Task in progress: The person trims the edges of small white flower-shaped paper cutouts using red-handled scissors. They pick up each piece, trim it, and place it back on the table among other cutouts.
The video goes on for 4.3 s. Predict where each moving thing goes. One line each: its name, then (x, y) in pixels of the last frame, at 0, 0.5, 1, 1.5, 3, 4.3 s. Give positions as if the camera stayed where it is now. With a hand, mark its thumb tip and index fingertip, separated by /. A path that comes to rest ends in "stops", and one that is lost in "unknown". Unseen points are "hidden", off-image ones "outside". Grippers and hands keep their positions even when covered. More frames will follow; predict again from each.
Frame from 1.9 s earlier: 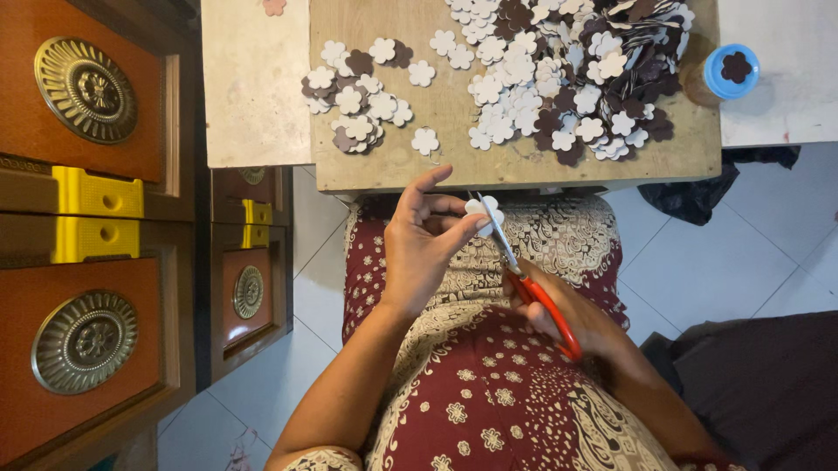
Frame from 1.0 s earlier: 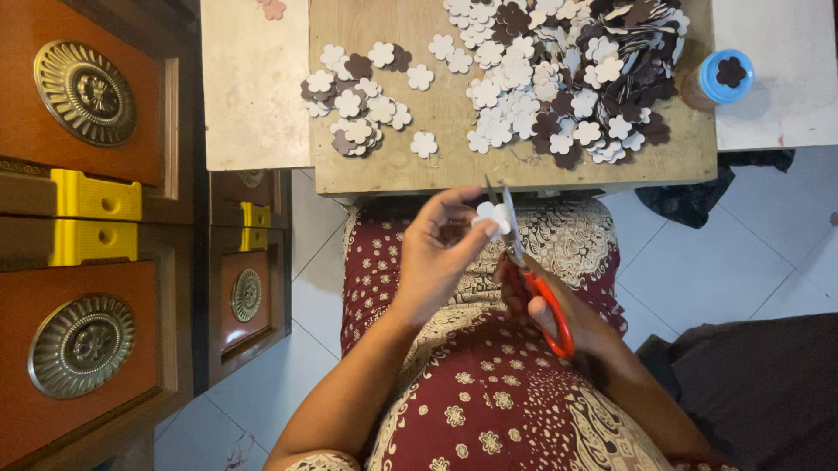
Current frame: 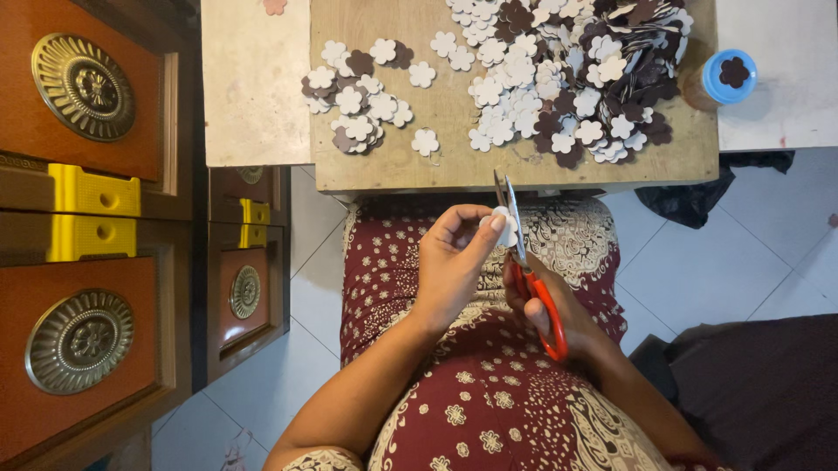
red-handled scissors: (524, 266) (526, 266) (522, 269) (521, 277) (504, 253) (521, 261)
white paper flower cutout: (504, 226) (504, 234) (494, 237) (480, 243) hidden hidden
white paper flower cutout: (426, 141) (426, 141) (426, 141) (426, 141) (418, 146) (491, 218)
left hand: (496, 221)/(497, 219) (502, 229)/(502, 221) (492, 230)/(493, 226) (481, 233)/(481, 232) (439, 125)/(429, 117) (489, 219)/(480, 208)
right hand: (536, 305)/(508, 286) (539, 308)/(502, 273) (539, 312)/(507, 286) (535, 316)/(511, 289) (497, 285)/(512, 267) (529, 292)/(502, 268)

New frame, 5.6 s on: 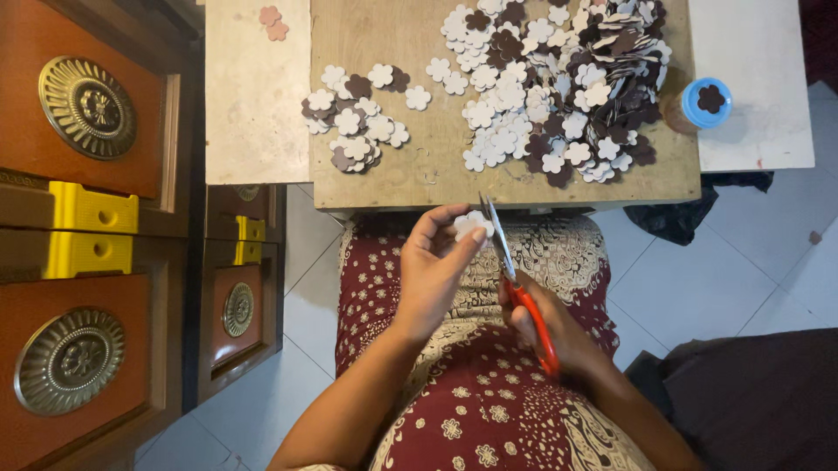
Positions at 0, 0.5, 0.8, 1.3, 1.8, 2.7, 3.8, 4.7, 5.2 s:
white paper flower cutout: (473, 226) (481, 232) (481, 231) (478, 230) (479, 229) (474, 234) (506, 241) (503, 245) (499, 249)
left hand: (477, 234)/(467, 210) (492, 238)/(480, 223) (492, 240)/(480, 225) (483, 238)/(473, 220) (483, 237)/(472, 220) (469, 239)/(459, 214) (506, 251)/(499, 241) (504, 245)/(502, 232) (499, 248)/(499, 234)
right hand: (520, 312)/(502, 303) (524, 306)/(496, 287) (527, 310)/(498, 287) (531, 315)/(505, 302) (528, 312)/(498, 295) (530, 323)/(513, 317) (536, 315)/(498, 288) stops

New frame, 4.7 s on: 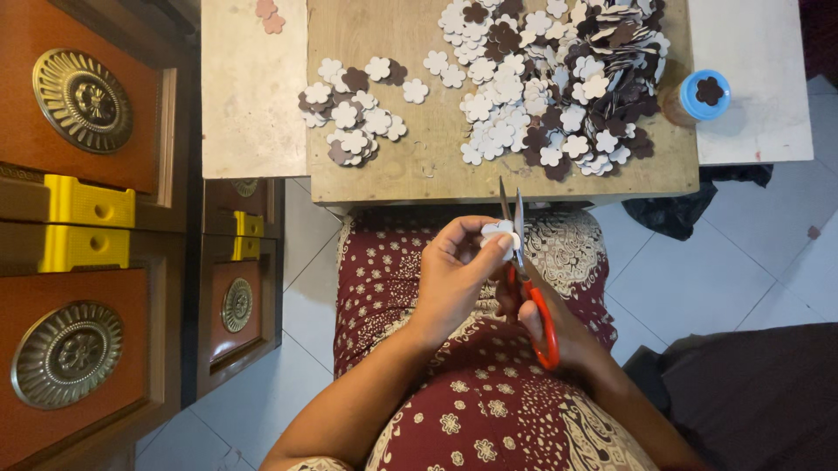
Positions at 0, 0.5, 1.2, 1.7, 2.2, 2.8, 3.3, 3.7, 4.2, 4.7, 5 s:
red-handled scissors: (521, 272) (520, 276) (515, 282) (510, 291) (507, 277) (512, 272) (511, 276) (510, 282) (510, 282) (513, 274) (516, 271)
white paper flower cutout: (500, 238) (496, 242) (478, 245) (461, 247) (467, 218) (477, 226) (472, 224) (469, 221) (472, 219) (482, 223) (487, 221)
left hand: (502, 238)/(500, 225) (497, 241)/(497, 227) (480, 245)/(479, 233) (462, 248)/(462, 237) (471, 224)/(464, 206) (486, 230)/(478, 217) (475, 230)/(469, 213) (467, 227)/(459, 208) (462, 220)/(455, 205) (480, 233)/(473, 214) (488, 224)/(482, 215)
right hand: (529, 312)/(498, 282) (531, 313)/(498, 284) (529, 316)/(500, 295) (518, 322)/(503, 306) (514, 305)/(499, 302) (522, 301)/(493, 287) (523, 309)/(505, 304) (523, 311)/(507, 310) (522, 311)/(508, 310) (526, 301)/(490, 292) (532, 305)/(493, 289)

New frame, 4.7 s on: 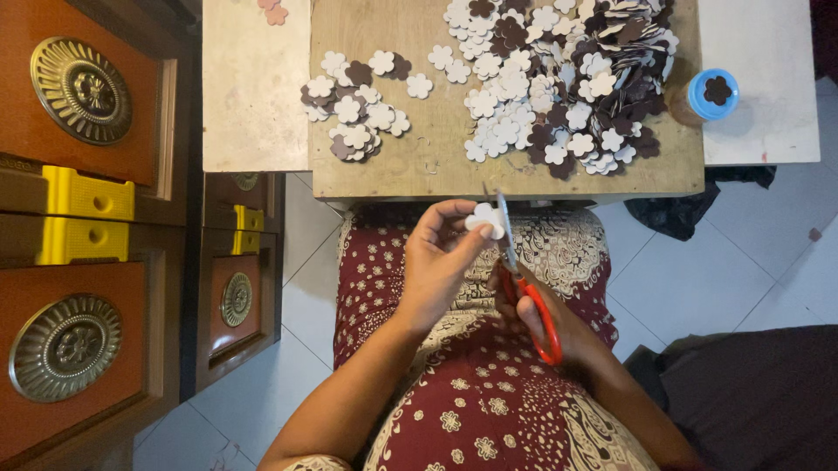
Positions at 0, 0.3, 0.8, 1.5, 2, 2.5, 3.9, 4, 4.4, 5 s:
white paper flower cutout: (484, 221) (490, 219) (509, 231) (506, 231) (503, 237) (496, 238) (477, 234) (476, 231) (471, 226) (476, 230)
left hand: (482, 231)/(475, 212) (490, 222)/(485, 213) (509, 239)/(507, 237) (507, 242)/(499, 246) (506, 238)/(503, 232) (500, 237)/(497, 228) (481, 231)/(480, 221) (479, 231)/(478, 221) (474, 226)/(475, 215) (486, 237)/(476, 211)
right hand: (528, 300)/(491, 290) (534, 304)/(494, 287) (539, 307)/(504, 295) (529, 306)/(504, 280) (531, 307)/(500, 275) (534, 308)/(502, 284) (530, 309)/(507, 301) (530, 313)/(507, 302) (523, 306)/(501, 292) (525, 306)/(493, 284)

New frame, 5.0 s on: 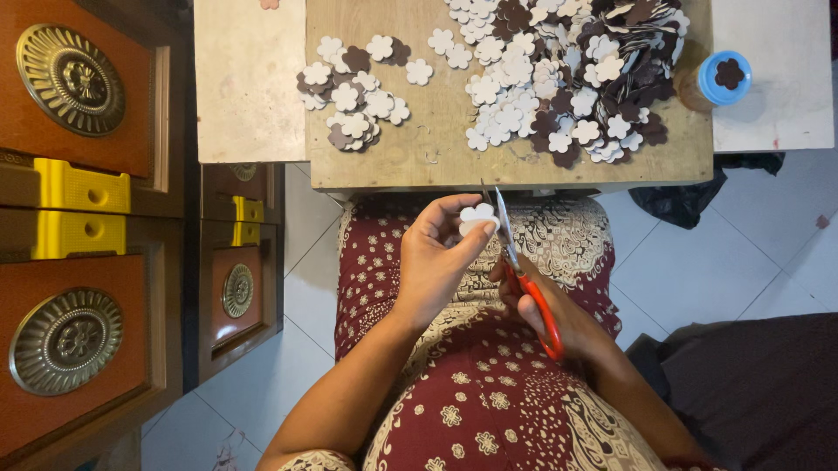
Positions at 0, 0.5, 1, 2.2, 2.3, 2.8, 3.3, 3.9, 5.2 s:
white paper flower cutout: (478, 221) (478, 222) (478, 221) (470, 214) (470, 214) (470, 213) (491, 221) (508, 228) (503, 232)
left hand: (488, 228)/(478, 202) (488, 228)/(479, 204) (487, 228)/(479, 205) (468, 221)/(460, 191) (468, 220)/(457, 191) (461, 215)/(450, 189) (490, 226)/(488, 211) (500, 228)/(497, 225) (501, 226)/(498, 223)
right hand: (528, 298)/(495, 276) (526, 303)/(496, 271) (527, 303)/(500, 284) (530, 310)/(514, 300) (527, 309)/(516, 301) (517, 310)/(515, 302) (532, 300)/(495, 276) (537, 302)/(500, 276) (536, 302)/(504, 270)

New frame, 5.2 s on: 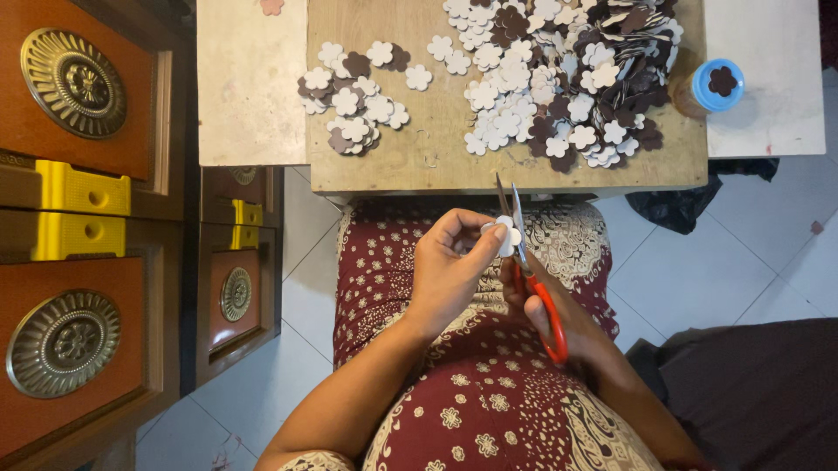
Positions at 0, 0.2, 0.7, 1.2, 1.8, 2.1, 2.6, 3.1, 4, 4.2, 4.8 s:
red-handled scissors: (524, 266) (524, 267) (520, 273) (520, 273) (520, 275) (520, 277) (515, 272) (520, 266) (516, 276) (516, 276) (513, 282)
white paper flower cutout: (501, 235) (499, 235) (486, 235) (491, 236) (484, 235) (477, 234) (472, 216) (487, 222) (474, 215) stops
left hand: (500, 230)/(496, 226) (495, 229)/(493, 225) (487, 225)/(488, 218) (491, 227)/(492, 221) (486, 226)/(487, 220) (481, 226)/(481, 219) (477, 221)/(469, 201) (491, 228)/(483, 210) (473, 218)/(464, 200) (469, 218)/(460, 199) (458, 211)/(449, 195)
right hand: (534, 305)/(502, 274) (534, 304)/(504, 276) (532, 307)/(507, 283) (540, 312)/(506, 266) (535, 311)/(505, 286) (537, 313)/(508, 290) (528, 307)/(511, 300) (529, 300)/(500, 277) (530, 308)/(511, 300) (528, 310)/(510, 300) (516, 311)/(513, 306)

